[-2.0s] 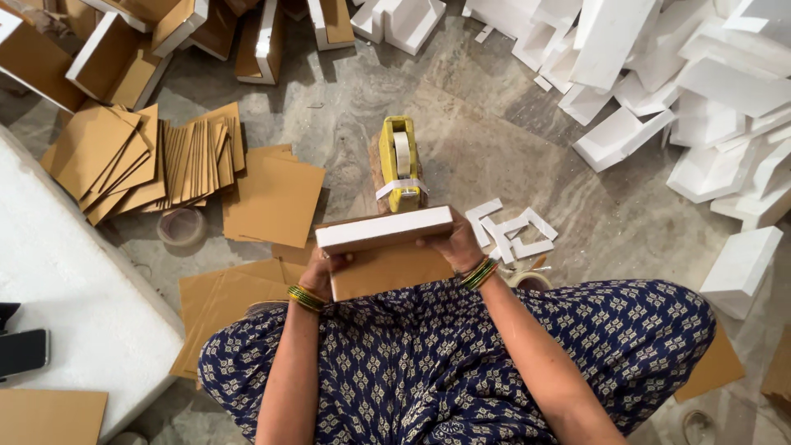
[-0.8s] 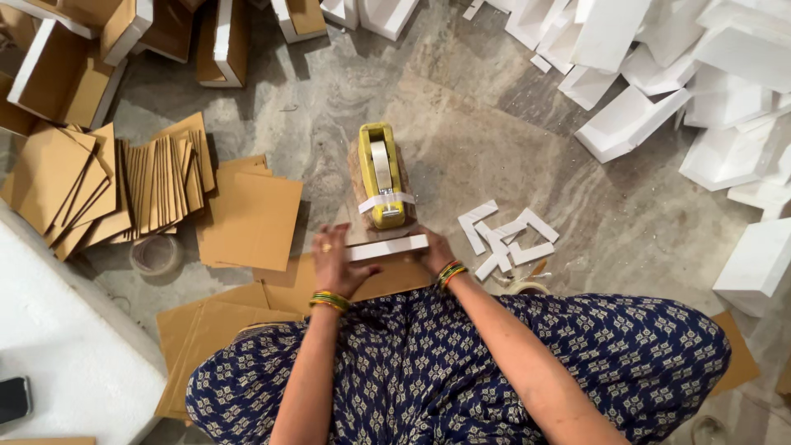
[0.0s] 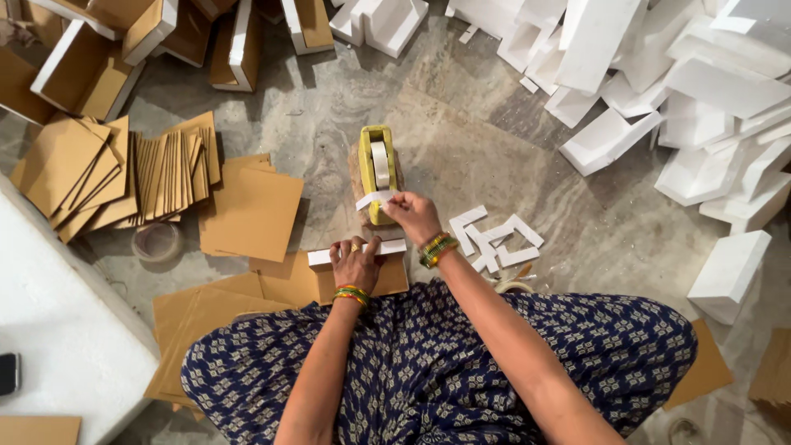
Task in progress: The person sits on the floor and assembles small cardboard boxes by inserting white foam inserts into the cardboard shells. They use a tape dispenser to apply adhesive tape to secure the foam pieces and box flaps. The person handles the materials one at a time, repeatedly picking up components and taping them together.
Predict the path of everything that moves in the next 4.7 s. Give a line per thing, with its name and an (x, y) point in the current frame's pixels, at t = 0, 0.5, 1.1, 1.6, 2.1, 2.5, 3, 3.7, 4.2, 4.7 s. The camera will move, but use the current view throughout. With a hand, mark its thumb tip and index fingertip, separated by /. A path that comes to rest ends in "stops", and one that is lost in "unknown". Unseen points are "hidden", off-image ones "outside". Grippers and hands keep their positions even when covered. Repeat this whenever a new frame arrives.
cardboard-lined foam corner piece: (360, 266) (359, 267) (357, 271) (359, 269) (360, 272) (371, 267) (400, 260) (410, 262) (412, 260) (405, 264)
left hand: (383, 258)/(377, 237) (383, 269)/(376, 241) (386, 264)/(368, 246) (389, 265)/(372, 246) (391, 262)/(370, 243) (365, 266)/(369, 244) (366, 259)/(363, 240) (371, 259)/(370, 240) (377, 264)/(372, 241) (378, 261)/(370, 241)
right hand: (388, 208)/(390, 205) (394, 274)/(397, 268) (397, 241)/(399, 237) (386, 242)/(395, 241) (407, 248)/(406, 239) (400, 264)/(402, 244) (443, 231)/(434, 221) (381, 281)/(381, 272) (385, 270)/(386, 269) (377, 226)/(384, 223)

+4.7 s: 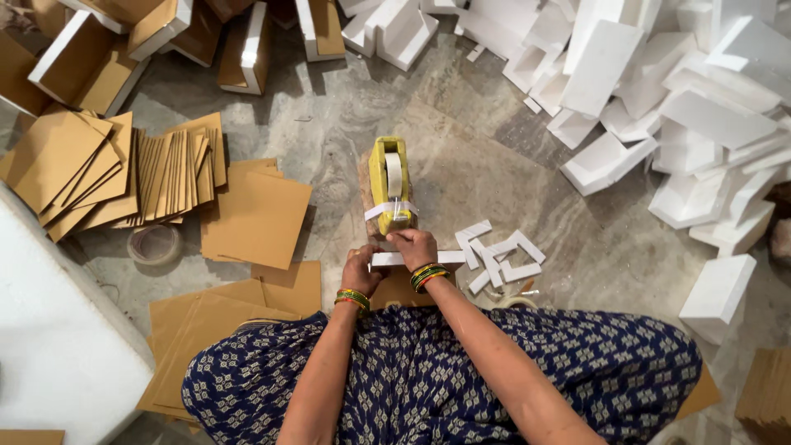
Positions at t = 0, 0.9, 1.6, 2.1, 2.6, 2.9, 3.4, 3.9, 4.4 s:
cardboard-lined foam corner piece: (414, 273) (411, 275) (412, 262) (373, 275) (370, 276) (368, 279) (367, 281) (369, 279) (363, 277)
left hand: (387, 269)/(380, 248) (393, 277)/(385, 253) (391, 255)/(377, 230) (396, 263)/(398, 246) (396, 263)/(396, 244) (403, 270)/(392, 249) (402, 271)/(388, 254) (404, 269)/(391, 245) (393, 265)/(383, 234)
right hand: (389, 234)/(395, 231) (391, 249)/(397, 246) (420, 260)/(429, 250) (398, 199)/(396, 200) (404, 285)/(405, 278) (403, 278)/(408, 271) (404, 242)/(405, 239) (404, 252)/(403, 247) (406, 265)/(400, 248)

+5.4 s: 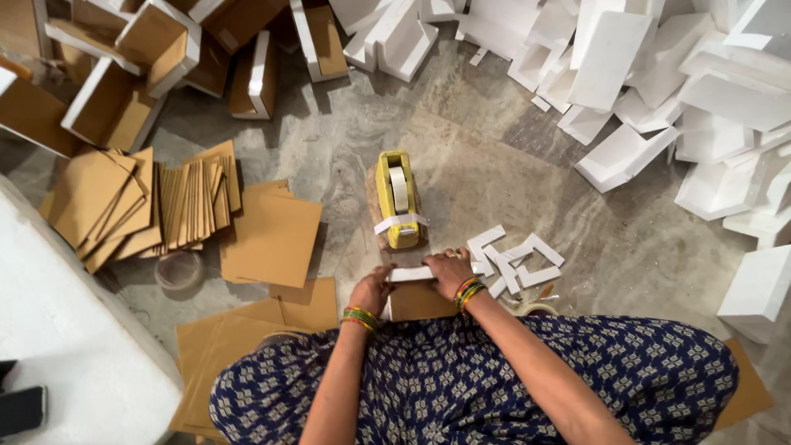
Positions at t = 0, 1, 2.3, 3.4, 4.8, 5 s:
cardboard-lined foam corner piece: (426, 288) (434, 287) (433, 287) (438, 291) (450, 306) (443, 307)
left hand: (396, 284)/(395, 262) (393, 283)/(396, 275) (402, 290)/(397, 271) (406, 293)/(401, 271) (419, 307)/(435, 294) (416, 303)/(433, 287)
right hand: (429, 276)/(426, 257) (405, 289)/(407, 280) (424, 292)/(425, 288) (414, 300)/(416, 296) (425, 280)/(422, 272) (420, 269)/(419, 264)

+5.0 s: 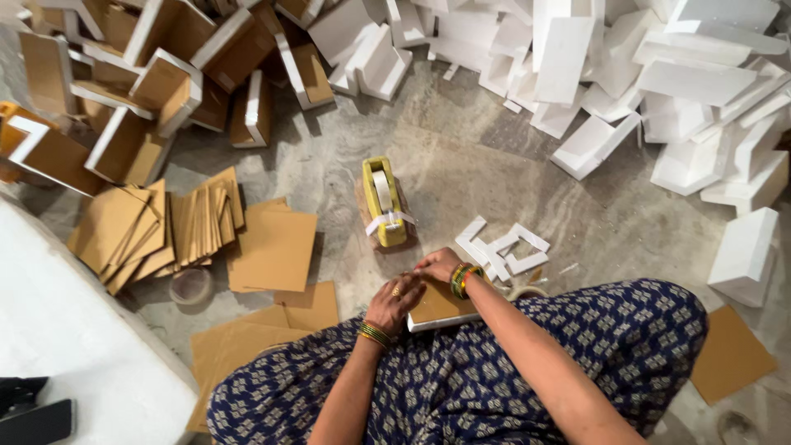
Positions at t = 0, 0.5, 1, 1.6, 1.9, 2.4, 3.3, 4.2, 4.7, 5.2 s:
cardboard-lined foam corner piece: (440, 304) (419, 317) hidden hidden hidden hidden hidden hidden hidden hidden
white foam corner piece: (595, 145) (595, 145) (595, 145) (595, 145) (601, 150) (558, 167) (385, 288) (391, 282) (393, 306) (388, 265)
brown cardboard sheet: (273, 250) (273, 250) (273, 250) (273, 250) (273, 250) (273, 250) (269, 257) (272, 260) (375, 270) (387, 292)
left hand: (411, 299)/(425, 282) (381, 302)/(367, 273) (330, 306)/(305, 298) (354, 312)/(335, 286) (363, 340)/(341, 301) (365, 339)/(336, 302) (280, 285)/(273, 300) (265, 278)/(270, 289) (306, 281)/(317, 293) (364, 304)/(355, 303)
right hand: (419, 270)/(419, 267) (453, 287)/(449, 273) (408, 83)/(414, 84) (594, 212)/(617, 197) (593, 169)/(619, 177) (577, 209)/(587, 184) (428, 270)/(422, 242) (423, 284)/(419, 263) (409, 251)/(408, 241) (419, 292)/(431, 281)

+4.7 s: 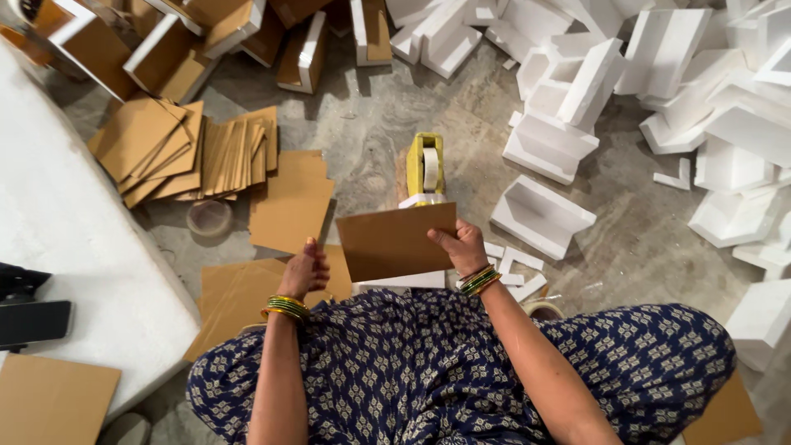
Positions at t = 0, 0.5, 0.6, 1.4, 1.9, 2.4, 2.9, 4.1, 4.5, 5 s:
white foam corner piece: (402, 283) (400, 243) (401, 242) (404, 250) (419, 262) (428, 254) (442, 247) (372, 275) (368, 271) (390, 263)
brown cardboard sheet: (397, 242) (397, 269) (399, 266) (398, 270) (411, 284) (420, 278) (432, 272) (379, 299) (372, 298) (393, 297)
brown cardboard sheet: (241, 300) (241, 300) (241, 300) (241, 300) (241, 300) (237, 314) (248, 308) (352, 245) (351, 237) (383, 251)
left hand: (318, 241)/(326, 255) (367, 277)/(357, 273) (367, 270)/(356, 268) (362, 257)/(366, 242) (332, 281)/(329, 271) (297, 294)/(294, 290) (285, 269)/(281, 265) (333, 261)/(338, 259) (341, 300)/(342, 252) (354, 289)/(365, 266)
right hand: (429, 232)/(428, 222) (424, 275)/(437, 267) (424, 273)/(440, 267) (426, 266)/(440, 247) (435, 275)/(434, 258) (444, 267)/(452, 247) (452, 262)/(462, 244) (413, 261)/(394, 252) (393, 277)/(392, 258) (413, 277)/(417, 240)

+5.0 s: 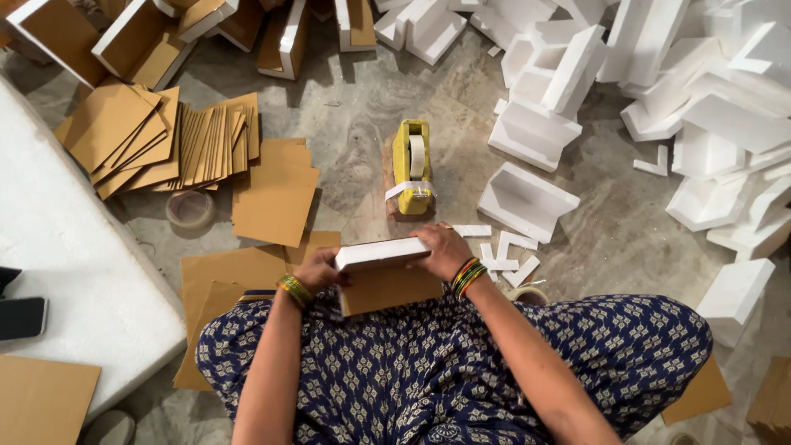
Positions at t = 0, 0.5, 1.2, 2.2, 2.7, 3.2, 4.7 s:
white foam corner piece: (383, 255) (380, 247) (378, 247) (380, 257) (379, 255) (375, 251) (436, 261)
brown cardboard sheet: (389, 288) (396, 272) (389, 271) (389, 281) (385, 279) (378, 276) (437, 284)
left hand: (347, 282)/(356, 258) (395, 251)/(387, 219) (397, 251)/(397, 233) (412, 265)/(393, 240) (415, 263)/(395, 241) (405, 259)/(393, 237) (396, 267)/(396, 245)
right hand: (406, 268)/(410, 231) (403, 253)/(406, 230) (410, 195)/(413, 196) (428, 253)/(432, 249) (413, 243)/(419, 248) (418, 260)/(414, 236) (406, 283)/(407, 282)

